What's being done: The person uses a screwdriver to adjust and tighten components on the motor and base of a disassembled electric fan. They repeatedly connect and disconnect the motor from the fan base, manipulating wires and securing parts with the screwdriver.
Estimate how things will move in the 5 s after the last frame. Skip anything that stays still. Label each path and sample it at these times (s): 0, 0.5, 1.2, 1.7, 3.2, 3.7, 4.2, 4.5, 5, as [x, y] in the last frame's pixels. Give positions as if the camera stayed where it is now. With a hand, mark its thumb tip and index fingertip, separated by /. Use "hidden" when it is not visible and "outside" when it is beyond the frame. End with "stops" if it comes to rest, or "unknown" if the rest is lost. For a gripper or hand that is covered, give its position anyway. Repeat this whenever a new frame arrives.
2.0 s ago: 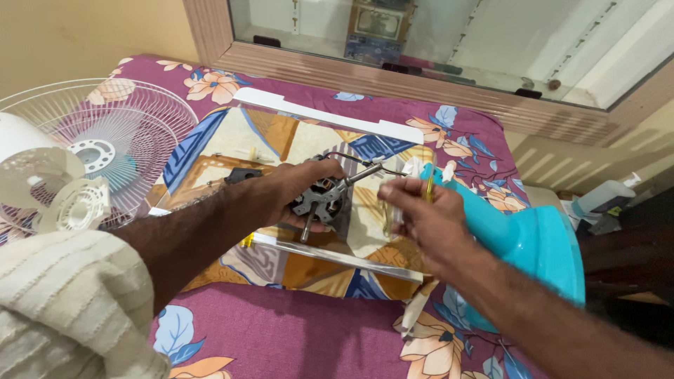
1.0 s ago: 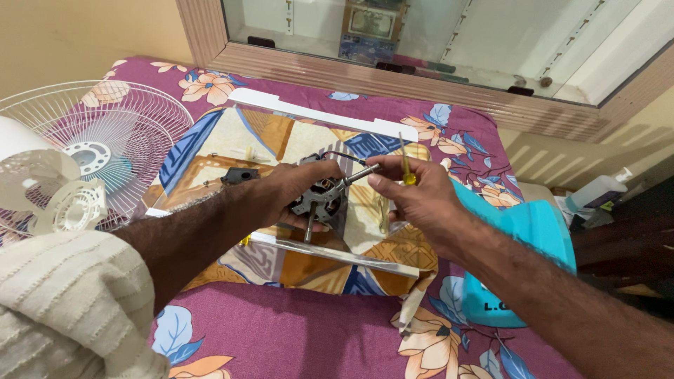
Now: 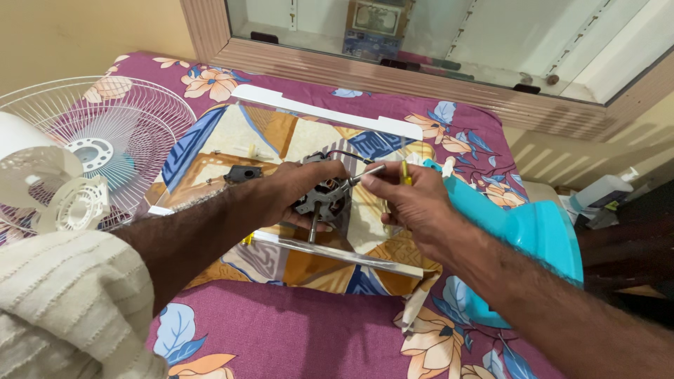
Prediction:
grey metal fan motor: [324, 195] [326, 194] [326, 194] [324, 194] [334, 191] [342, 187] [341, 194] [338, 196] [341, 200]
turquoise fan base: [523, 234] [523, 234] [518, 243] [516, 253] [586, 217] [583, 220] [570, 228] [573, 241] [561, 252]
small yellow screwdriver: [405, 173] [396, 177] [479, 158] hidden hidden hidden hidden hidden hidden
left hand: [345, 175]/[338, 187] [353, 171]/[344, 194] [356, 180]/[339, 192] [355, 180]/[337, 189] [366, 193]/[320, 178] [366, 198]/[331, 183] [374, 178]/[332, 190] [374, 179]/[330, 184] [378, 181]/[348, 194]
right hand: [364, 183]/[368, 181] [357, 196]/[363, 192] [430, 182]/[469, 177] [442, 232]/[453, 187] [452, 207]/[456, 155] [443, 213]/[439, 168] [431, 209]/[443, 165] [442, 226]/[440, 183] [432, 228]/[431, 175]

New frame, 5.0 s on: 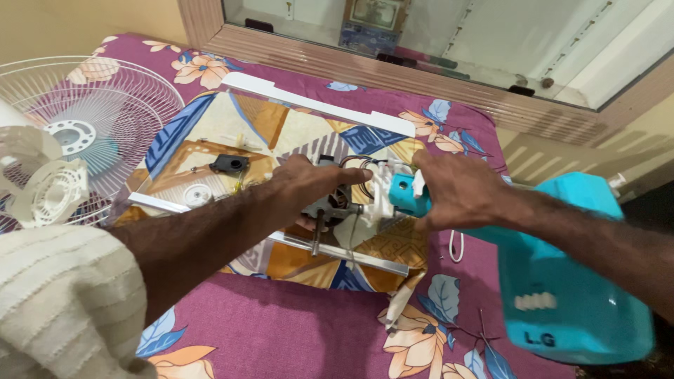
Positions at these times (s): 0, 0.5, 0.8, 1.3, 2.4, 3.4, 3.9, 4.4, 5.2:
grey metal fan motor: [331, 195] [342, 177] [338, 174] [330, 162] [320, 195] [323, 187] stops
turquoise fan base: [548, 253] [540, 278] [527, 269] [519, 251] [501, 256] [493, 244] [493, 246] [492, 248] [497, 244]
left hand: [369, 176]/[338, 189] [383, 175]/[338, 162] [376, 173]/[328, 156] [364, 141]/[316, 153] [341, 178]/[316, 175] [338, 170]/[313, 167] [329, 165]/[320, 176] [324, 165]/[312, 169] [326, 167]/[311, 183]
right hand: [422, 226]/[423, 173] [424, 240]/[417, 212] [413, 231]/[414, 194] [411, 212]/[420, 165] [407, 229]/[415, 188] [401, 222]/[410, 176] [397, 221]/[411, 178] [398, 222]/[412, 184] [416, 185]/[436, 175]

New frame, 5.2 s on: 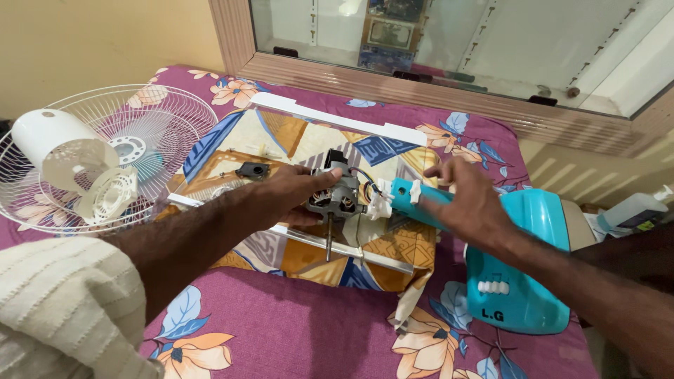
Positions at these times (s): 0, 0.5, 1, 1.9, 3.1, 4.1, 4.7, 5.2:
small yellow screwdriver: hidden hidden hidden [409, 160] [433, 125] [425, 222] [462, 230] [460, 208]
left hand: [338, 173]/[327, 190] [336, 174]/[323, 187] [340, 174]/[323, 191] [345, 174]/[333, 193] [351, 175]/[329, 198] [366, 199]/[337, 199] [357, 212]/[330, 187] [360, 232]/[316, 171]

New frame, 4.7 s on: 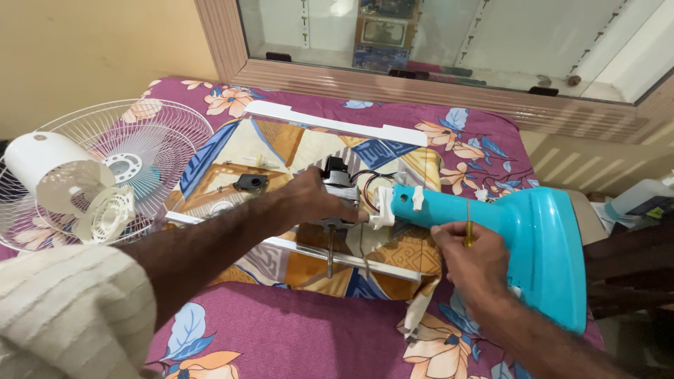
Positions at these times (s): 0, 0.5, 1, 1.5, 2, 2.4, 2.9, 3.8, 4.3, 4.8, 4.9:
grey metal fan motor: [338, 193] [339, 196] [333, 190] [338, 200] [341, 197] [336, 192] [324, 188] [332, 184] stops
turquoise fan base: [518, 237] [519, 239] [574, 163] [566, 44] [576, 54] [576, 157] [527, 222] [500, 215] stops
small yellow screwdriver: [469, 231] [465, 208] [451, 146] [431, 66] [457, 103] [476, 130] [458, 180] [446, 181] [444, 179] [455, 187] [457, 190]
left hand: [359, 219]/[331, 193] [364, 238]/[316, 178] [359, 206]/[332, 193] [356, 195]/[345, 199] [368, 192]/[361, 196] [367, 203]/[338, 194] [349, 212]/[308, 189] [359, 209]/[311, 174] [347, 225]/[304, 178] [338, 240]/[306, 205] [337, 239]/[307, 210]
right hand: [436, 231]/[439, 236] [467, 248]/[460, 192] [500, 181]/[457, 130] [491, 72]/[419, 61] [521, 98]/[440, 81] [518, 176]/[460, 139] [476, 228]/[447, 178] [460, 221]/[442, 171] [459, 211]/[439, 165] [465, 219]/[444, 177] [470, 223]/[450, 186]

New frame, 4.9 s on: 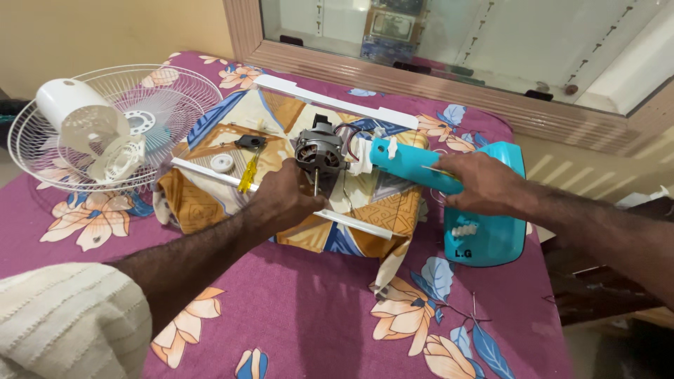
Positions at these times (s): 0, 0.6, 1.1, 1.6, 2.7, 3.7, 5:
small yellow screwdriver: [440, 172] [429, 170] [396, 170] [350, 157] [333, 176] [399, 187] [420, 178]
left hand: [324, 204]/[300, 177] [318, 223]/[310, 202] [309, 228]/[304, 210] [289, 222]/[292, 208] [267, 202]/[275, 193] [276, 198]/[267, 176] [287, 199]/[293, 197]
right hand: [449, 203]/[434, 168] [427, 196]/[418, 176] [388, 196]/[381, 181] [341, 174]/[340, 167] [321, 187]/[321, 180] [388, 202]/[388, 194] [403, 191]/[403, 186]

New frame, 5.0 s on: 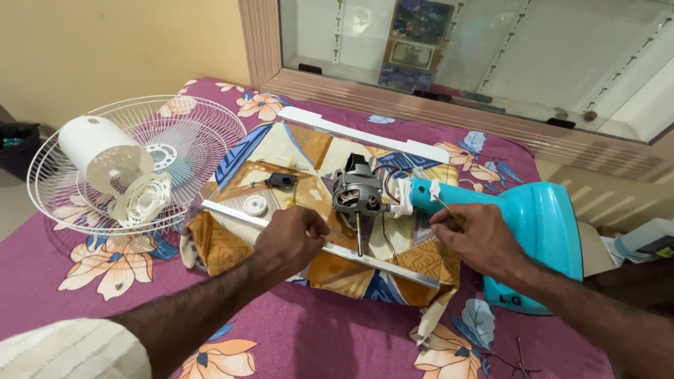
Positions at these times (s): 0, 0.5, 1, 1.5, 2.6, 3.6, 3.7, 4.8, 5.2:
grey metal fan motor: [358, 191] [358, 191] [359, 192] [358, 197] [387, 123] [359, 188] [352, 191] stops
turquoise fan base: [518, 226] [518, 226] [518, 226] [517, 235] [525, 192] [520, 227] [519, 230] [517, 261] [517, 263]
small yellow screwdriver: [454, 215] [454, 211] [419, 246] [460, 166] hidden hidden hidden hidden hidden
left hand: [316, 237]/[321, 234] [295, 220]/[292, 212] [367, 181]/[340, 208] [368, 181]/[364, 193] [398, 120]/[365, 136] [371, 178]/[355, 201] [365, 185]/[345, 206] [368, 183]/[347, 201] [370, 181]/[353, 194]
right hand: [437, 228]/[435, 222] [432, 221]/[431, 214] [399, 265]/[397, 257] [423, 210]/[445, 172] [440, 165]/[468, 138] [433, 217]/[436, 175] [427, 215]/[428, 178] [420, 229]/[427, 206] [409, 190]/[417, 196]

